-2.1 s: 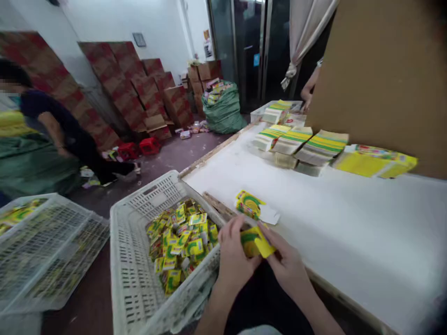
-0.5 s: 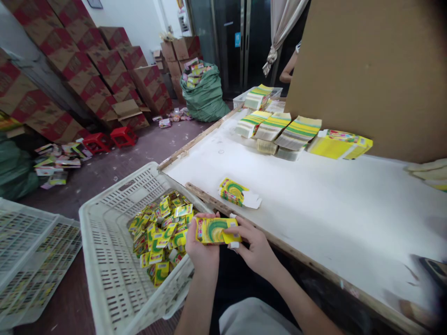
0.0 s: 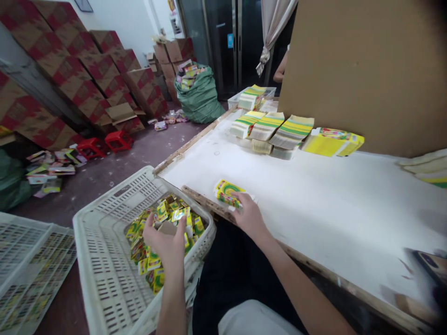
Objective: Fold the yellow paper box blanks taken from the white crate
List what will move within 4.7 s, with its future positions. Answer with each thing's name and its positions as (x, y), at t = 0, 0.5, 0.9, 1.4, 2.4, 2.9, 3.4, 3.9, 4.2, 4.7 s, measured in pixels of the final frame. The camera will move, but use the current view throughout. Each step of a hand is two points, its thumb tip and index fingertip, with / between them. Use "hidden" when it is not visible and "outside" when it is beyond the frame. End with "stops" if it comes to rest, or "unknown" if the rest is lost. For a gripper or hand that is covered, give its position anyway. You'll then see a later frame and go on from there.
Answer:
yellow paper box blank: (168, 229) (166, 240) stops
yellow paper box blank: (231, 194) (229, 194) (241, 200) (243, 199) (201, 246) (203, 241) (224, 239) (225, 229) (228, 233) (229, 231)
left hand: (186, 218)/(156, 213) (200, 222)/(193, 215) (215, 226)/(212, 220) (226, 228)/(225, 223) (189, 232)/(203, 231) (189, 232)/(206, 230) (214, 226)/(219, 224) (219, 228)/(223, 227) (222, 228)/(222, 226) (239, 247)/(228, 218)
right hand: (233, 209)/(230, 195) (244, 203)/(235, 201) (258, 210)/(249, 201) (258, 209)/(253, 199) (218, 279)/(214, 249) (214, 269)/(210, 249) (228, 244)/(225, 234) (234, 236)/(234, 237) (242, 241)/(233, 237) (244, 241)/(231, 232)

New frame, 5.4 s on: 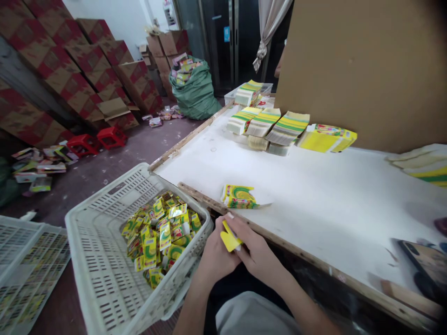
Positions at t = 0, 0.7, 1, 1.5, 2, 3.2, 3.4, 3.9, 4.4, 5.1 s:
yellow paper box blank: (230, 236) (208, 229) (210, 234) (207, 232) (210, 231) (216, 223) (217, 223) (218, 224) (219, 223) (181, 246)
left hand: (240, 247)/(240, 225) (192, 219)/(195, 209) (198, 229)/(202, 219) (191, 228)/(197, 218) (191, 229)/(199, 217) (207, 218)/(211, 216) (208, 219)/(210, 215) (208, 219)/(212, 216) (209, 221)/(211, 217) (210, 221)/(203, 210)
right hand: (236, 245)/(228, 218) (226, 248)/(219, 226) (230, 246)/(221, 225) (223, 248)/(214, 228) (229, 244)/(238, 212) (234, 232)/(224, 220) (237, 233)/(225, 229) (237, 237)/(228, 225) (229, 234)/(229, 209) (246, 211)/(246, 196)

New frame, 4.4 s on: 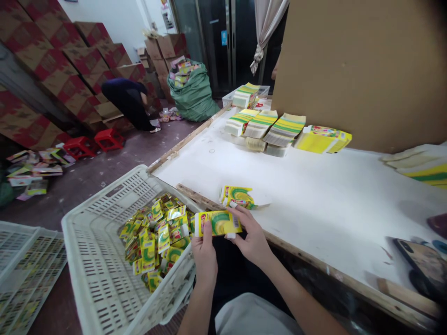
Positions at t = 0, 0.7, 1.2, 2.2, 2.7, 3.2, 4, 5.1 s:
yellow paper box blank: (218, 223) (179, 247) (179, 247) (179, 247) (179, 247) (179, 247) hidden hidden
yellow paper box blank: (239, 196) (232, 197) (202, 235) (233, 226) (240, 233) (231, 222) (220, 226) hidden
left hand: (208, 221)/(210, 218) (209, 222)/(201, 211) (180, 224)/(200, 220) (236, 243)/(227, 213) (239, 247)/(239, 224) (229, 230)/(211, 210) (208, 220)/(199, 211) (164, 218)/(155, 212)
right hand: (228, 234)/(228, 209) (244, 211)/(245, 197) (213, 263)/(211, 236) (240, 234)/(228, 228) (237, 226)/(229, 211) (248, 226)/(241, 207) (233, 235)/(228, 215) (252, 205)/(245, 194)

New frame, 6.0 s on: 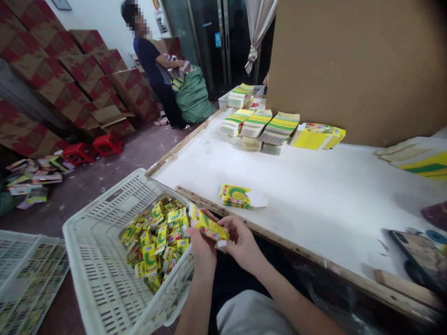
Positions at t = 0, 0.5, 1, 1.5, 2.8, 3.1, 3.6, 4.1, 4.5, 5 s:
yellow paper box blank: (208, 224) (223, 215) (233, 223) (230, 233) (229, 227) (225, 227) hidden hidden hidden hidden
yellow paper box blank: (239, 195) (239, 195) (239, 195) (239, 195) (239, 195) (239, 195) (237, 195) (197, 222) (202, 226) (198, 227)
left hand: (187, 221)/(208, 216) (204, 218)/(198, 209) (238, 239)/(228, 213) (239, 239)/(227, 210) (228, 240)/(226, 216) (226, 236)/(225, 214) (187, 221)/(173, 210) (181, 224)/(207, 214) (179, 223)/(207, 217) (175, 223)/(202, 218)
right hand: (219, 244)/(221, 226) (239, 221)/(235, 221) (242, 220)/(248, 194) (236, 237)/(223, 215) (234, 238)/(228, 208) (233, 232)/(224, 208) (252, 203)/(245, 193) (220, 245)/(219, 223) (214, 253)/(214, 234) (214, 249)/(208, 231)

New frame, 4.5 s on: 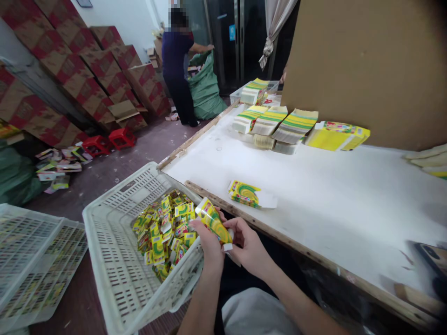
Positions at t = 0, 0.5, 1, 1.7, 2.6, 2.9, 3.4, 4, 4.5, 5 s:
yellow paper box blank: (213, 221) (209, 222) (225, 215) (223, 218) (249, 226) (247, 228) (239, 232) (236, 221) (236, 220) (204, 213)
left hand: (188, 217)/(215, 213) (185, 216)/(211, 214) (212, 211)/(218, 214) (216, 213)/(216, 212) (246, 239)/(241, 211) (243, 243)/(245, 219) (242, 240)/(240, 217) (237, 232)/(229, 214) (239, 231)/(224, 207) (196, 212)/(191, 202)
right hand: (222, 249)/(222, 230) (221, 245)/(216, 227) (235, 227)/(234, 226) (234, 230)/(232, 230) (246, 221)/(243, 201) (245, 222)/(244, 200) (243, 241)/(235, 207) (249, 227)/(239, 210) (249, 231)/(240, 218) (246, 217)/(246, 193)

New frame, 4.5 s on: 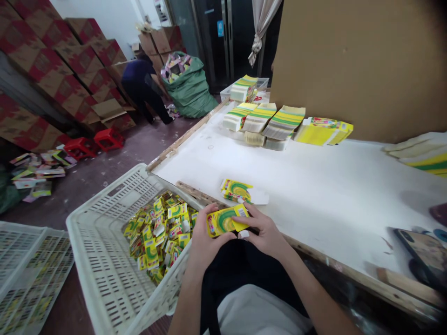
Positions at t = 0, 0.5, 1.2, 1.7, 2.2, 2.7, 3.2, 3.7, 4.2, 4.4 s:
yellow paper box blank: (228, 220) (195, 215) (193, 218) stops
yellow paper box blank: (240, 191) (240, 191) (206, 221) (225, 214) (222, 217) (234, 219) (244, 224) (238, 220) (232, 223) (231, 221)
left hand: (232, 230)/(216, 207) (187, 214)/(181, 204) (191, 223)/(206, 209) (210, 216)/(215, 210) (214, 215)/(216, 218) (237, 234)/(227, 210) (243, 239)/(240, 216) (234, 231)/(228, 213) stops
right hand: (241, 229)/(232, 218) (238, 216)/(238, 192) (226, 234)/(228, 220) (232, 223)/(234, 214) (232, 227)/(238, 231) (243, 222)/(234, 214) (241, 213)/(237, 198) (245, 223)/(240, 201) (248, 229)/(234, 224) (242, 232)/(229, 223)

